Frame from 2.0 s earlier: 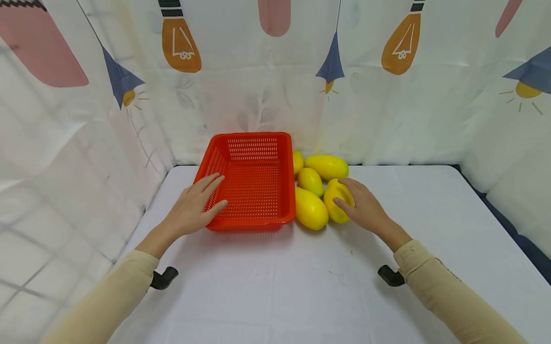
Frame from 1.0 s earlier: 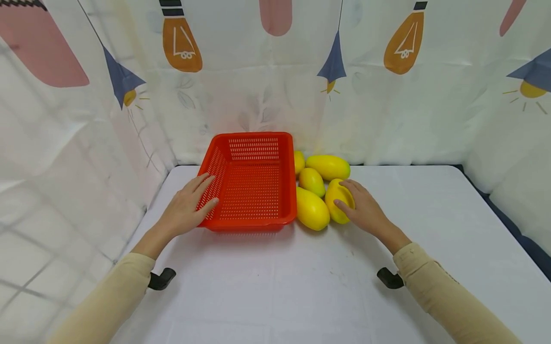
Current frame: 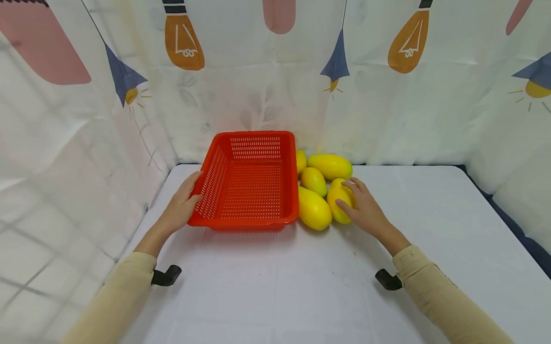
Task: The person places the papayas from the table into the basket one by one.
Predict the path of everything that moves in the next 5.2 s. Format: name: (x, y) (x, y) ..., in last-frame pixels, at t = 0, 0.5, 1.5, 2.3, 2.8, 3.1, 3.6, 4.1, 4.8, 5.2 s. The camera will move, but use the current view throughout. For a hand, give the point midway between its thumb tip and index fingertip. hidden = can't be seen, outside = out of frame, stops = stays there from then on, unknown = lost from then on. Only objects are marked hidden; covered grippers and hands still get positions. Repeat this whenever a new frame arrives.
yellow papaya: (340, 201) (340, 201) (340, 201) (340, 201) (343, 199) (345, 197) (341, 192) (335, 189) (322, 180) (315, 176)
right hand: (332, 193) (333, 194) (332, 194) (332, 195) (334, 192) (336, 188) (333, 183) (328, 180) (313, 172) (307, 169)

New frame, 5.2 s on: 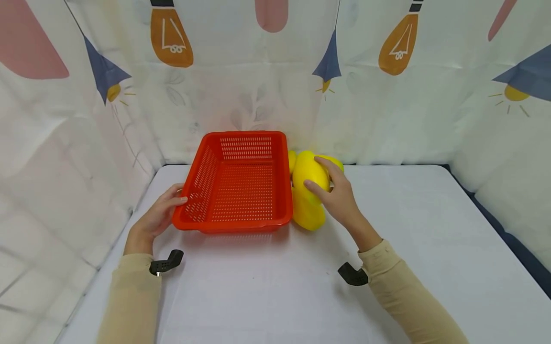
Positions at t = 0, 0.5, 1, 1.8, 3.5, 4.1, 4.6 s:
yellow papaya: (310, 177) (298, 177) (290, 176) (275, 181) (265, 187) (262, 190) (230, 204)
right hand: (302, 169) (289, 168) (279, 167) (264, 171) (251, 180) (246, 184) (249, 185)

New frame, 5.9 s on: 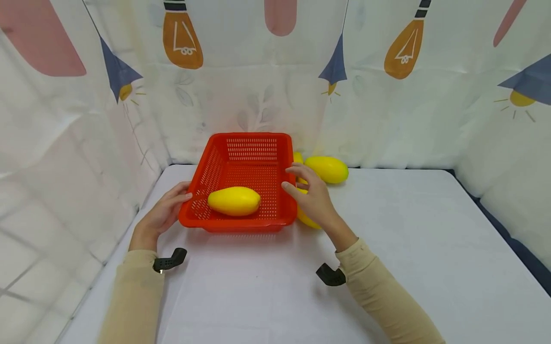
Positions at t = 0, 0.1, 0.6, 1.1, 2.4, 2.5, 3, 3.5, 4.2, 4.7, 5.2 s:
yellow papaya: (308, 211) (308, 211) (308, 211) (308, 211) (308, 211) (308, 211) (308, 211) (308, 211) (308, 211) (317, 211) (322, 201)
right hand: (276, 177) (277, 177) (287, 179) (293, 182) (305, 194) (306, 194) (307, 198) (303, 206) (304, 205) (306, 204) (314, 195)

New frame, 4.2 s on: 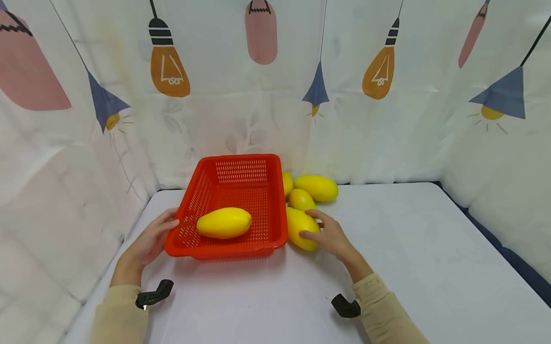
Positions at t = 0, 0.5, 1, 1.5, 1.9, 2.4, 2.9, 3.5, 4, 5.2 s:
yellow papaya: (302, 229) (304, 229) (307, 219) (308, 213) (307, 209) (303, 207) (297, 203) (292, 198) (287, 198) (275, 199)
right hand: (294, 223) (296, 222) (303, 213) (305, 208) (305, 204) (301, 203) (295, 199) (289, 194) (285, 194) (271, 195)

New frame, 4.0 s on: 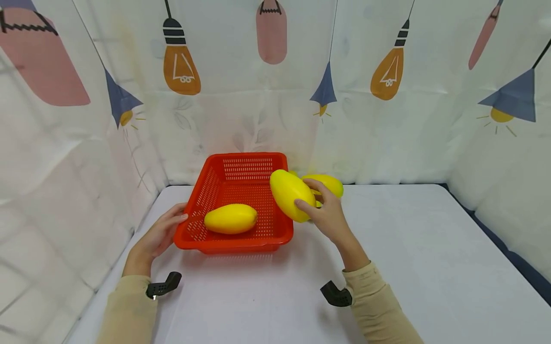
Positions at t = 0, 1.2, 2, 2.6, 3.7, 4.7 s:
yellow papaya: (293, 196) (280, 197) (253, 215) stops
right hand: (290, 192) (277, 192) (276, 196) (282, 194) (288, 196) (292, 199)

